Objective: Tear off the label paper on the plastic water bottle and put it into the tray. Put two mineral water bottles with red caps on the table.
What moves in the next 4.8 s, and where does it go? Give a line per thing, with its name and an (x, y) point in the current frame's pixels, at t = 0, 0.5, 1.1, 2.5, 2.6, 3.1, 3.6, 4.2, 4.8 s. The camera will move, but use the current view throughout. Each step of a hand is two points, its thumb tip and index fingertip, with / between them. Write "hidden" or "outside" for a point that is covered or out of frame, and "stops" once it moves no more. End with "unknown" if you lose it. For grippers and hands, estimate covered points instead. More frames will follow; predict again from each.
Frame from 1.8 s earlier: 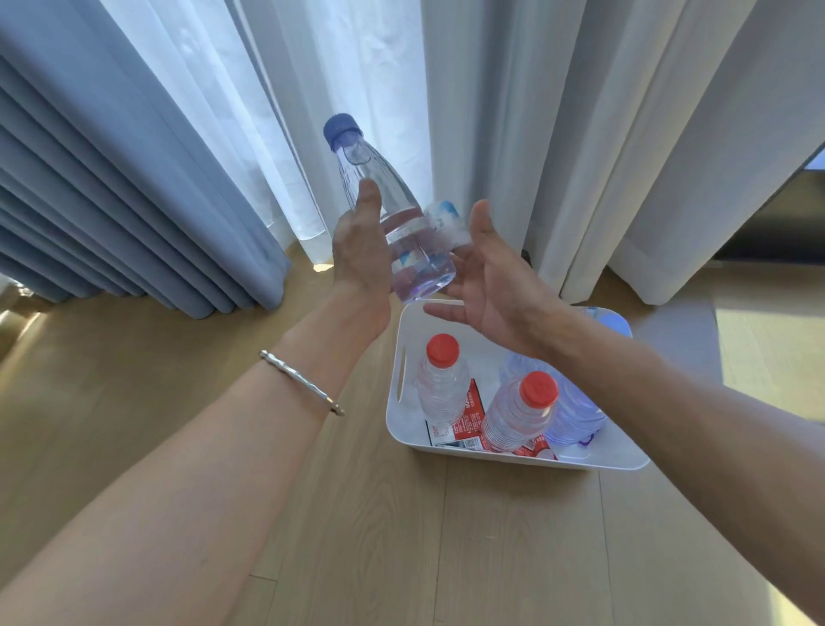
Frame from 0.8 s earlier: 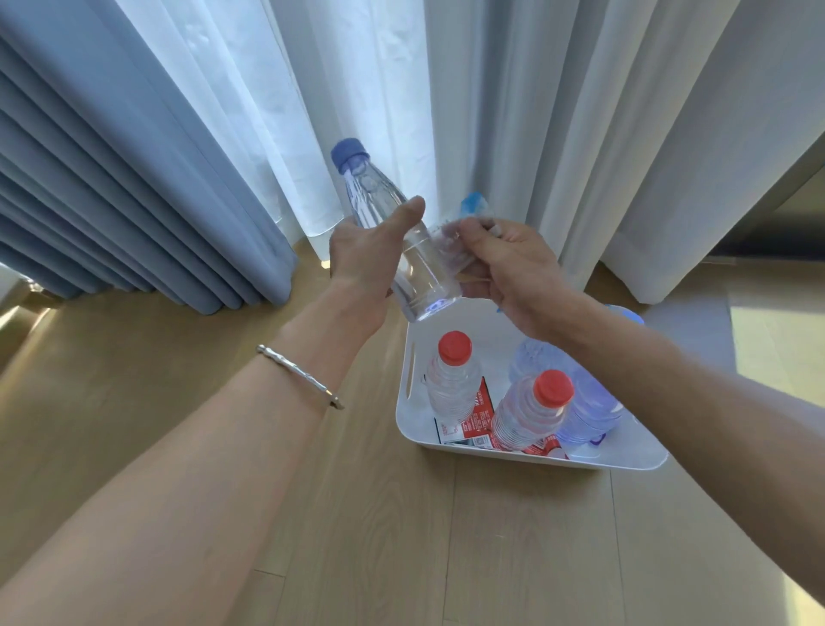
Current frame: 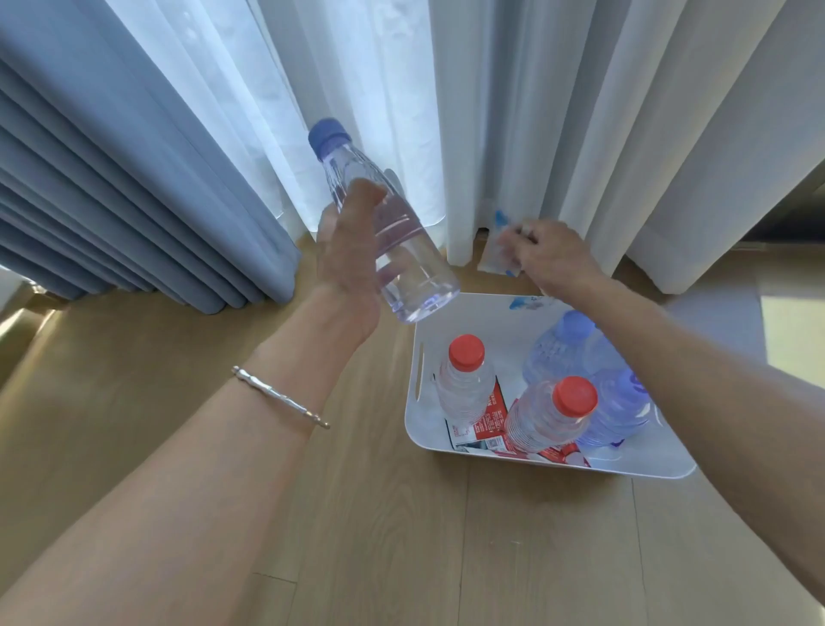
smooth water bottle with blue cap: (387, 226) (389, 238) (381, 232) (485, 326) (483, 334) (488, 338) (488, 335) (488, 335) hidden
clear and blue bottle label: (500, 248) (455, 273) (472, 300) (460, 304) (460, 304) (460, 304) (460, 304) (460, 304) hidden
water bottle with red cap: (465, 386) (465, 386) (465, 386) (465, 386) (465, 386) (468, 382) (465, 378) (463, 380) (446, 297)
water bottle with red cap: (547, 417) (547, 417) (547, 417) (547, 417) (547, 417) (547, 417) (547, 417) (541, 414) (544, 304)
left hand: (380, 190)/(388, 198) (388, 200)/(397, 209) (393, 195)/(391, 193) (442, 308)/(449, 273) (427, 310)/(449, 292) (449, 385)/(461, 350) (487, 422)/(470, 355) (479, 425)/(462, 357) (466, 295)/(478, 267)
right hand: (505, 234)/(506, 259) (452, 274)/(455, 282) (470, 305)/(471, 290) (459, 316)/(478, 293) (460, 326)/(476, 301) (456, 330)/(471, 299) (565, 345)/(543, 351) (560, 455)/(516, 377) (554, 275)/(509, 249)

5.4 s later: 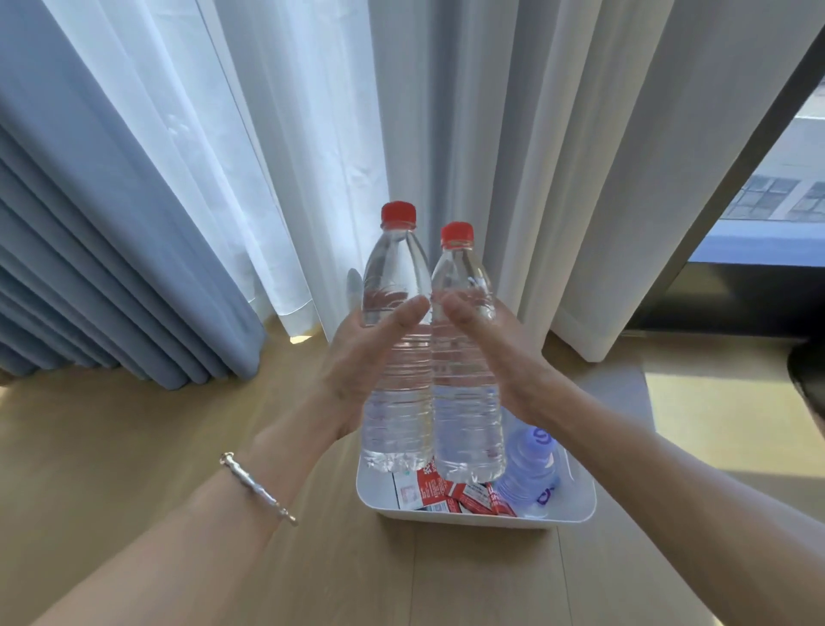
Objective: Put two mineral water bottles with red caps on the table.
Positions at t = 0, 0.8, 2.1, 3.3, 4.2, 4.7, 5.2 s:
water bottle with red cap: (397, 342) (401, 318) hidden hidden hidden hidden hidden
water bottle with red cap: (464, 355) (471, 325) hidden hidden hidden hidden hidden
right hand: (436, 297)/(435, 292) (437, 281)/(458, 267) unknown

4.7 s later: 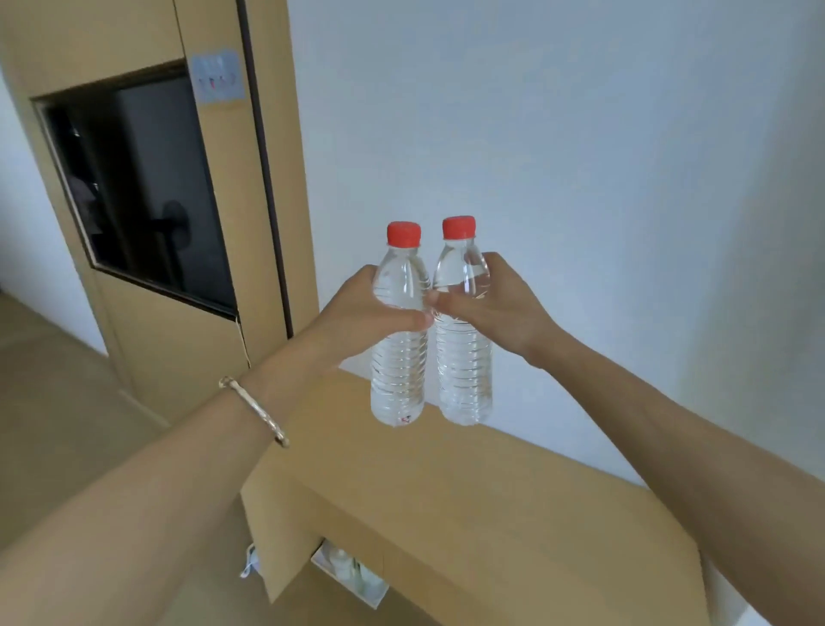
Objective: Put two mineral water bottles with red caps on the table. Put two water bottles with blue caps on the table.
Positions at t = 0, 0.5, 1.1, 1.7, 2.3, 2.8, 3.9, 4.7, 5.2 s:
water bottle with red cap: (400, 328) (273, 316) (245, 319) (293, 316) (312, 325) (318, 325) (312, 327) hidden hidden
water bottle with red cap: (463, 324) (317, 309) (281, 315) (316, 322) (331, 335) (330, 333) (325, 332) hidden hidden
left hand: (434, 320)/(415, 289) (301, 311)/(298, 293) (267, 321)/(262, 317) (303, 326)/(304, 323) (319, 344)/(318, 334) (324, 341)/(329, 334) (324, 307)/(327, 297) (438, 314)/(455, 308) outside
right hand: (425, 292)/(453, 274) (296, 295)/(319, 278) (268, 314)/(288, 294) (307, 327)/(321, 314) (326, 340)/(344, 330) (326, 342)/(339, 330) (325, 322)/(346, 314) (444, 337)/(473, 331) outside

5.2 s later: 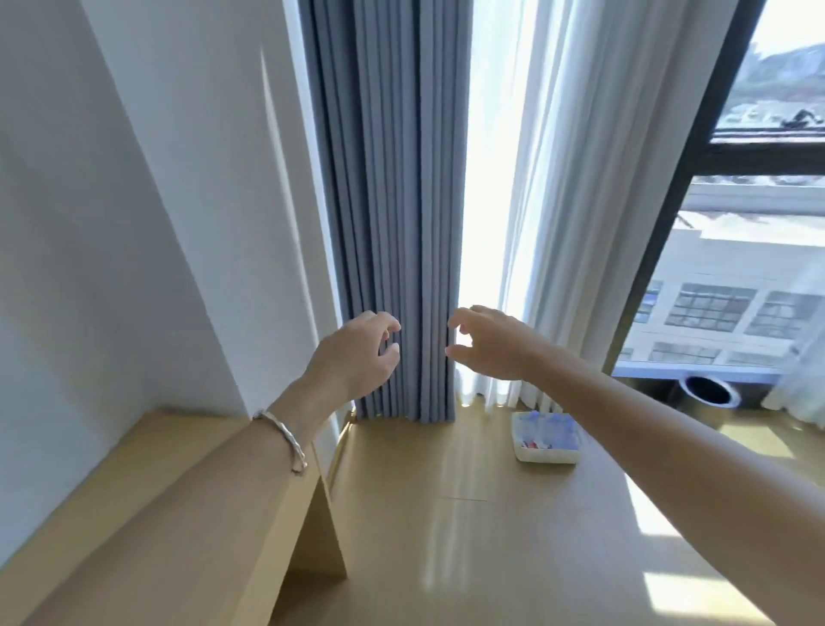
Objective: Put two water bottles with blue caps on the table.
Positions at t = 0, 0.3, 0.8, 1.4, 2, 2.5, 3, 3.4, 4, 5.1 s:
ribbed water bottle with blue cap: (562, 439) (562, 439) (562, 439) (562, 439) (562, 439) (562, 439) (562, 439) (567, 437) (543, 432) (540, 437)
left hand: (394, 339)/(397, 323) (484, 302)/(487, 291) (599, 302)/(602, 298) (586, 302)/(584, 301) (559, 313)/(558, 316) (551, 367)/(550, 370) (549, 417)/(547, 419) (544, 424)/(542, 427) (537, 419)/(535, 422) (544, 425)/(544, 424)
right hand: (448, 345)/(448, 321) (520, 317)/(520, 300) (636, 328)/(640, 319) (631, 305)/(627, 302) (592, 319)/(591, 322) (582, 372)/(581, 376) (574, 420)/(574, 420) (570, 424)/(570, 424) (548, 420)/(548, 419) (535, 416)/(531, 415)

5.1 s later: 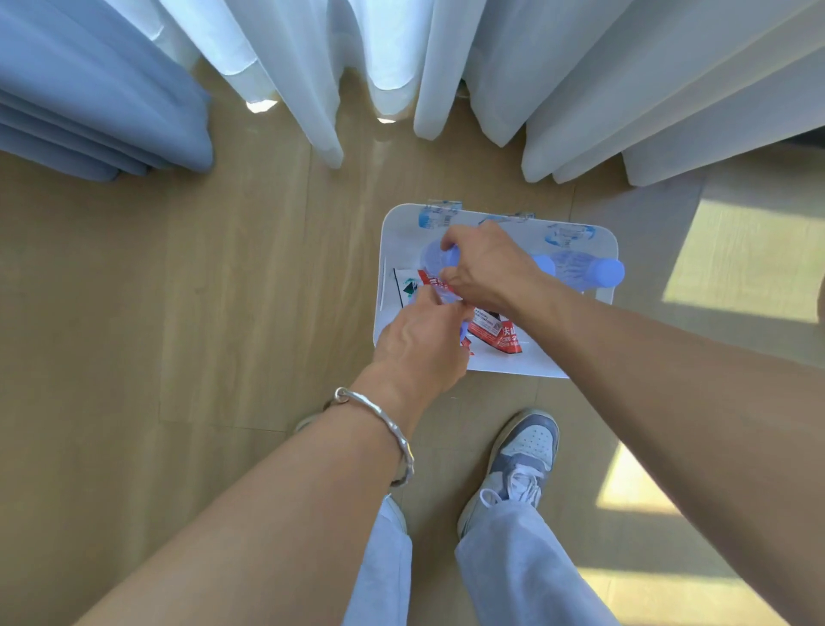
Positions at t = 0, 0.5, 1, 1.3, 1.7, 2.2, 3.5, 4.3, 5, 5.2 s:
smooth water bottle with blue cap: (441, 256) (471, 253) hidden hidden hidden hidden hidden hidden hidden hidden
ribbed water bottle with blue cap: (451, 316) (423, 314) hidden hidden hidden hidden hidden hidden hidden hidden
right hand: (449, 261)/(444, 239) (465, 257)/(453, 234) unknown

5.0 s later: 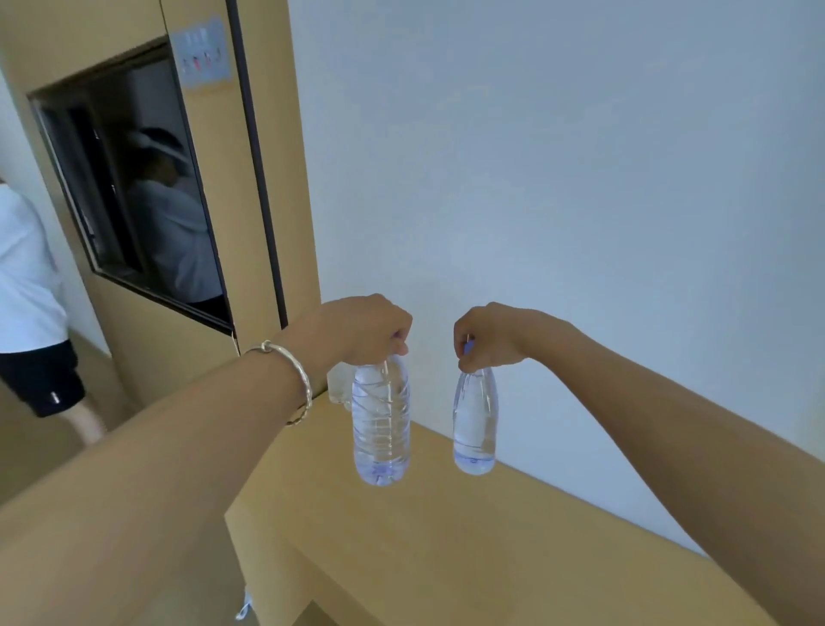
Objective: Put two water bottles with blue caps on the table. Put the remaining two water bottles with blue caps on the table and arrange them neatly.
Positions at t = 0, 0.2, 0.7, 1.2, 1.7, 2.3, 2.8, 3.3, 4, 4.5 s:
smooth water bottle with blue cap: (474, 413) (426, 391) (396, 387) (396, 374) (393, 383) (378, 381) (377, 383) (375, 383) (366, 371) hidden
ribbed water bottle with blue cap: (382, 416) (346, 376) (349, 373) (363, 368) (367, 373) (361, 368) (359, 371) (357, 371) (354, 354) (354, 354)
left hand: (405, 340)/(393, 343) (371, 331)/(365, 332) (364, 346)/(369, 350) (370, 350)/(373, 355) (373, 360)/(377, 366) (376, 359)/(382, 359) (373, 360)/(380, 359) (372, 355)/(379, 359) (374, 326)/(373, 330) (477, 344)/(487, 342)
right hand: (465, 364)/(463, 361) (431, 355)/(428, 352) (404, 370)/(405, 367) (399, 366)/(399, 362) (398, 377)/(398, 373) (385, 374)/(385, 371) (384, 374)/(388, 371) (385, 375)/(389, 372) (375, 340)/(391, 338) (479, 369)/(503, 365)

